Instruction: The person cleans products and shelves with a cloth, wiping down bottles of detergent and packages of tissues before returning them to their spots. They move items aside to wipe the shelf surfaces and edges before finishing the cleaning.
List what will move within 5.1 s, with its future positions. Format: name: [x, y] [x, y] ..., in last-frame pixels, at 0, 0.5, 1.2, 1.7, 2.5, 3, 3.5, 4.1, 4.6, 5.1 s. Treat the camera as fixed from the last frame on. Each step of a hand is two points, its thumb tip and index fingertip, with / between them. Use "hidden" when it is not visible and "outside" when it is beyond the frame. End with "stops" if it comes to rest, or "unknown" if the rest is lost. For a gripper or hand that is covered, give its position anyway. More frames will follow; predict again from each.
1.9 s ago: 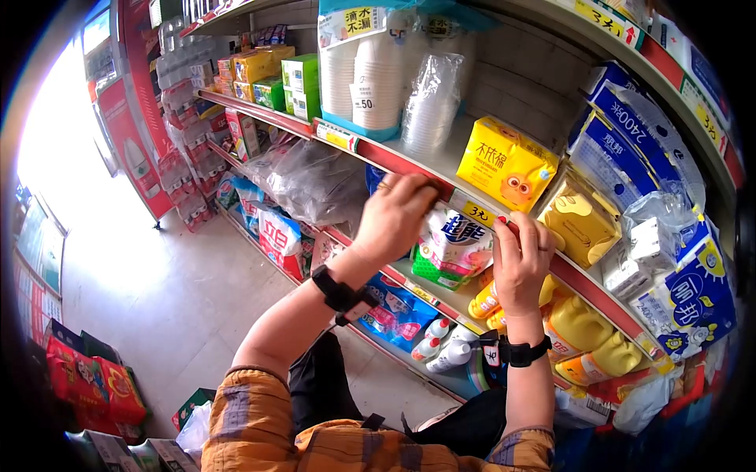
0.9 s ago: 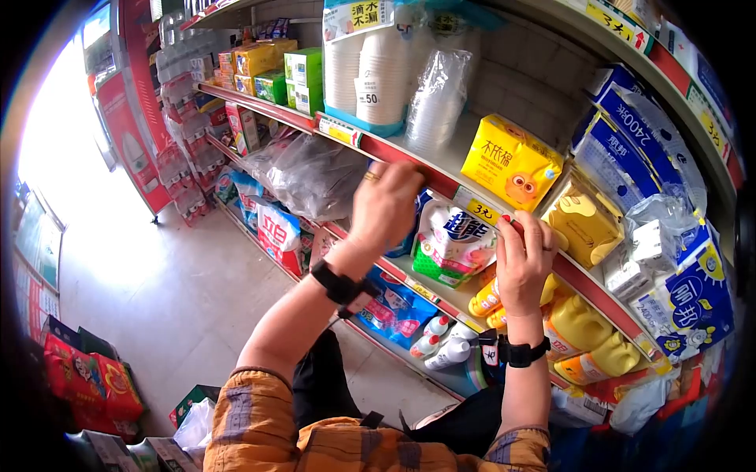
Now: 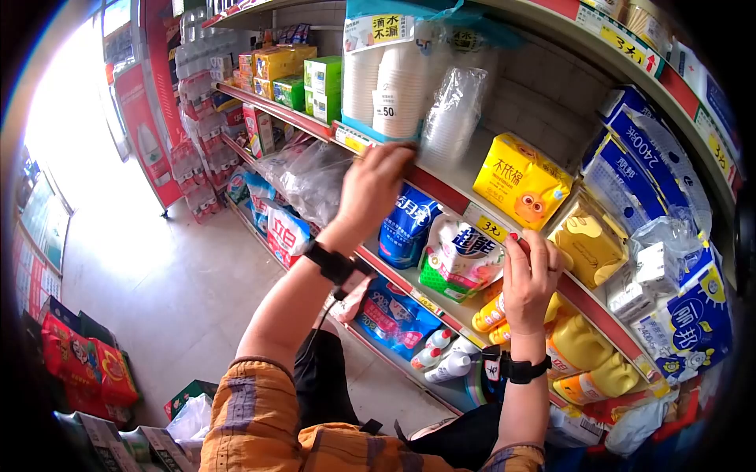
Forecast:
brown cleaning cloth: [406, 156] [426, 186] [414, 202] [369, 225] [340, 181] [358, 172] [375, 174] [379, 179] [358, 221] [347, 224]
left hand: [399, 174]/[412, 148] [424, 205]/[436, 186] [412, 210]/[415, 197] [367, 232]/[372, 214] [333, 187]/[343, 177] [354, 183]/[360, 178] [369, 175]/[374, 171] [373, 185]/[376, 183] [354, 235]/[358, 231] [338, 238]/[346, 230]

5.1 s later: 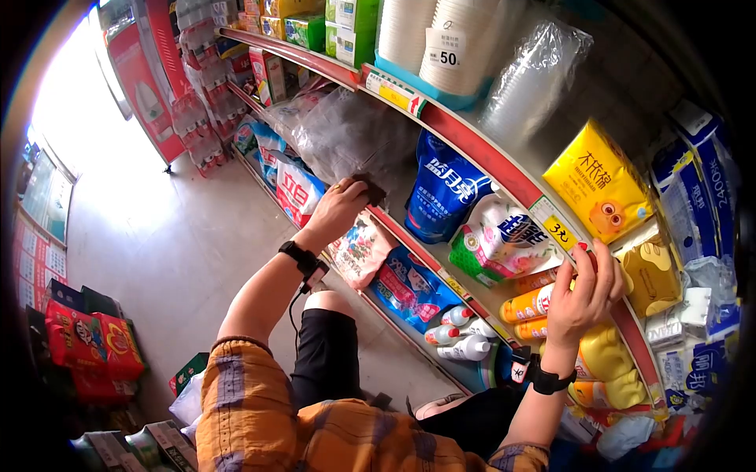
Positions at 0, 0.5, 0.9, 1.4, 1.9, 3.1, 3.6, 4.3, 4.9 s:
brown cleaning cloth: [371, 190] [346, 190] [315, 139] [295, 143] [300, 166] [391, 162] [404, 182] [417, 247] [382, 220]
left hand: [359, 206]/[370, 196] [338, 200]/[346, 191] [312, 160]/[313, 141] [295, 157]/[291, 142] [296, 174]/[295, 162] [379, 179]/[388, 163] [389, 196]/[403, 180] [406, 257]/[419, 243] [374, 228]/[380, 215]

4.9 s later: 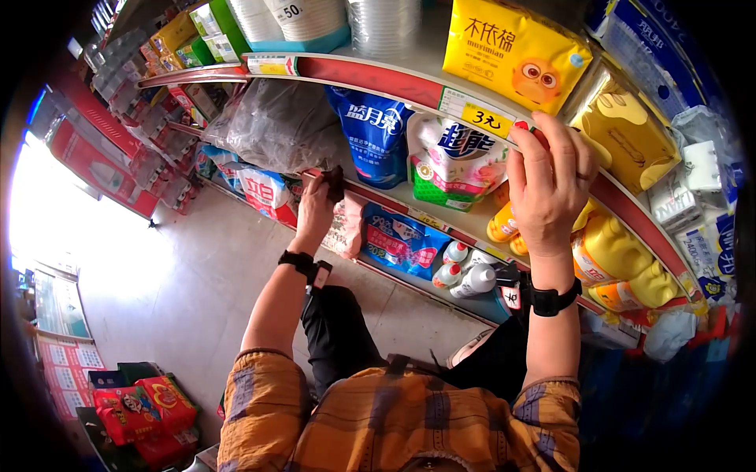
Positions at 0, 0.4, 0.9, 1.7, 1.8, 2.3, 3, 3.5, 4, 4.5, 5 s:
brown cleaning cloth: [334, 184] [352, 197] [343, 195] [396, 226] [396, 231] [432, 267] [591, 320] [569, 331] [562, 317] [570, 308] [578, 314]
left hand: [330, 194]/[331, 179] [340, 205]/[346, 189] [347, 205]/[346, 183] [388, 241]/[398, 222] [386, 243]/[396, 224] [422, 275]/[433, 257] [420, 283]/[426, 271] [421, 304]/[424, 298] [446, 330]/[450, 324] [493, 341]/[501, 338] [510, 348]/[515, 349]
right hand: [521, 140]/[520, 130] [521, 139]/[518, 127] [523, 139]/[517, 126] [528, 150]/[526, 132] [533, 160]/[533, 137] [459, 309]/[464, 282] [593, 322]/[600, 315] [569, 331]/[575, 328] [559, 322]/[567, 314] [569, 311]/[575, 305] [562, 323]/[574, 313]

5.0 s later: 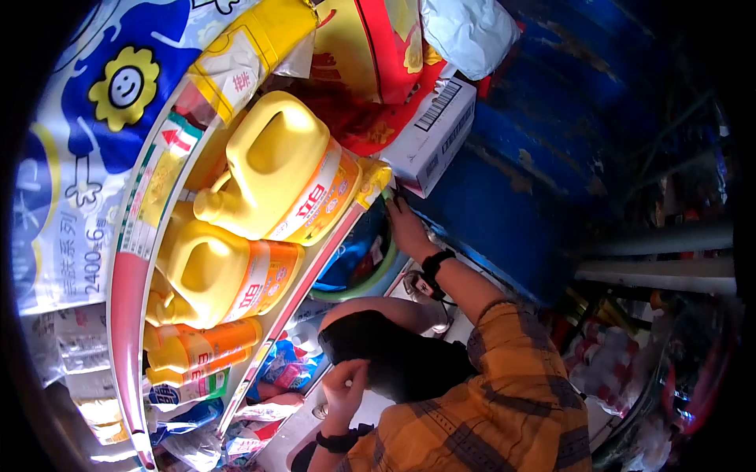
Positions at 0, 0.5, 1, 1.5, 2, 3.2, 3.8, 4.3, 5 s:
brown cleaning cloth: [391, 192] [389, 199] [387, 205] [386, 249] hidden hidden hidden hidden hidden
right hand: [396, 221]/[389, 199] [357, 182]/[353, 172] [390, 230]/[389, 204] [385, 271]/[386, 240] [393, 234]/[390, 208] [383, 219]/[383, 210] [385, 227]/[380, 201] [358, 190]/[357, 173] [356, 187]/[351, 171]

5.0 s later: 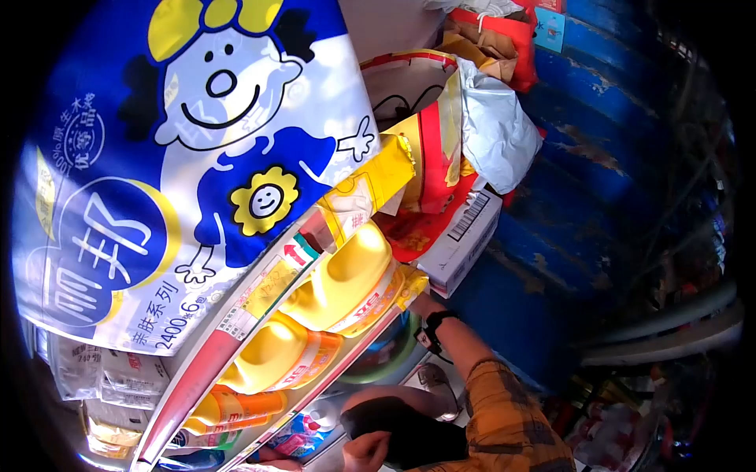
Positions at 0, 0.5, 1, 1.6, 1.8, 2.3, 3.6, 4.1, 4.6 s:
brown cleaning cloth: hidden hidden [414, 326] [371, 362] [388, 372] [412, 349] [433, 320] [428, 321] [423, 316]
left hand: [383, 437]/[383, 432] [387, 436]/[386, 430] [373, 439]/[372, 435] [360, 446]/[360, 443] [359, 446]/[358, 442] [361, 444]/[363, 440] [377, 438]/[377, 435] [378, 438]/[378, 435] [381, 438]/[384, 435]
right hand: [389, 284]/[384, 270] [408, 302]/[402, 279] [406, 343]/[408, 318] [380, 366]/[371, 346] [400, 373]/[385, 375] [424, 354]/[411, 344] [429, 331]/[432, 324] [417, 336]/[416, 323] [413, 312]/[416, 308]

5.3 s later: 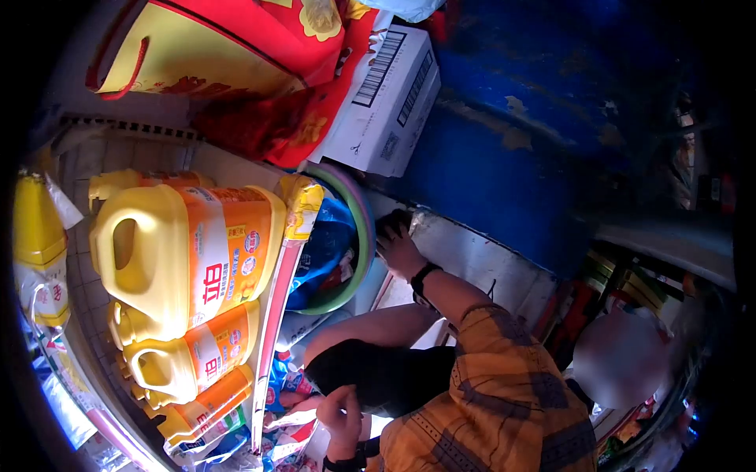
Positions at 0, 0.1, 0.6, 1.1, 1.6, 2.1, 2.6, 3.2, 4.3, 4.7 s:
brown cleaning cloth: [393, 223] [393, 217] [386, 202] [384, 275] [402, 207] [409, 259] [320, 354] [271, 460] [285, 448] [294, 451]
left hand: [351, 389]/[349, 385] [350, 390]/[350, 385] [350, 389]/[350, 385] [349, 389]/[348, 385] [349, 389]/[348, 384] [344, 392]/[343, 387] [337, 412]/[336, 404] [291, 469]/[266, 461] [330, 453]/[328, 450] [321, 456]/[310, 443]
right hand: [384, 251]/[374, 239] [382, 246]/[372, 234] [381, 221]/[372, 204] [387, 282]/[380, 276] [404, 226]/[402, 217] [410, 257]/[409, 254] [309, 329]/[286, 319] [265, 459]/[250, 446] [277, 448]/[265, 437] [277, 447]/[270, 439]

